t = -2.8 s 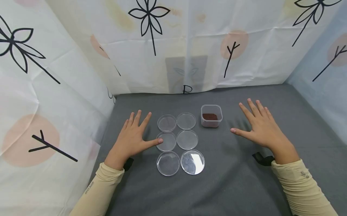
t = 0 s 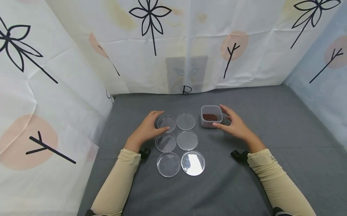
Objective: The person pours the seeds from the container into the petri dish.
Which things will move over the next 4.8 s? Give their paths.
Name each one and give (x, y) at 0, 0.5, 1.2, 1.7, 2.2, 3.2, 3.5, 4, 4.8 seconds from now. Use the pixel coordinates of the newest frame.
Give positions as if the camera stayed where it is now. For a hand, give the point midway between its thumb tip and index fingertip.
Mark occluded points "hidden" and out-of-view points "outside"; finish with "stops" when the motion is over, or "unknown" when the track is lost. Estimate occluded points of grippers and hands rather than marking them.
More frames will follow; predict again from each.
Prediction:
clear plastic container of seeds: (211, 116) (211, 116) (211, 116) (211, 116) (211, 116) (210, 115) (207, 113) (198, 111) (187, 111)
right hand: (217, 115) (214, 113) (214, 112) (215, 112) (215, 113) (213, 112) (209, 110) (199, 110) (187, 110)

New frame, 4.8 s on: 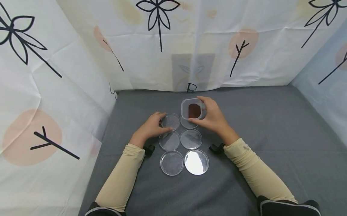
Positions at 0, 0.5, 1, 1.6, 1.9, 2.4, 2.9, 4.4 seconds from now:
clear plastic container of seeds: (192, 110) (187, 110) (183, 111) (180, 112) (179, 112) (178, 113) stops
right hand: (193, 109) (186, 109) (181, 110) (177, 112) (175, 113) (175, 114) (174, 114) (173, 115)

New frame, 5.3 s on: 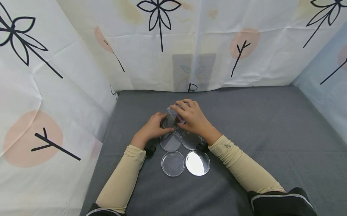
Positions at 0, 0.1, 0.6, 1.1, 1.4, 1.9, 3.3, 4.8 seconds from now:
clear plastic container of seeds: (177, 115) (177, 115) (177, 115) (177, 115) (177, 115) hidden (177, 115) (190, 108)

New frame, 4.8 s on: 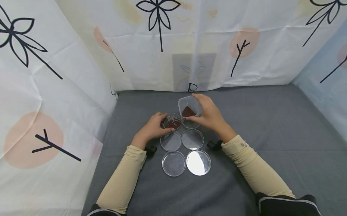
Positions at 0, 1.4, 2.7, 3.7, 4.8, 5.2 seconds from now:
clear plastic container of seeds: (190, 107) (238, 114) (237, 117) stops
right hand: (189, 107) (243, 111) (240, 112) (209, 113) (195, 118) (194, 118)

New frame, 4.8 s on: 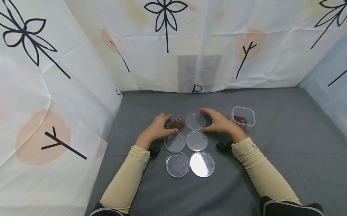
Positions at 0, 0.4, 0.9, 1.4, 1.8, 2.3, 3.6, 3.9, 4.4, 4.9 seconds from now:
clear petri dish lid: (195, 121) (195, 121) (196, 120) (199, 117) (202, 115) (205, 115) (186, 124) (184, 123) (182, 122) (181, 122)
right hand: (200, 120) (198, 119) (198, 119) (199, 113) (200, 111) (198, 113) (182, 126) stops

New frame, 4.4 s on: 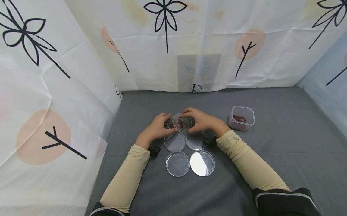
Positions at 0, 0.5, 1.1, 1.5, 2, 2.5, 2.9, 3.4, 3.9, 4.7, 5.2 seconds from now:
clear petri dish lid: (182, 122) (181, 122) (177, 121) stops
right hand: (183, 124) (182, 124) (178, 123) (176, 124) (176, 125) (176, 125) (176, 125) (176, 125) (176, 125) (177, 122) (189, 114)

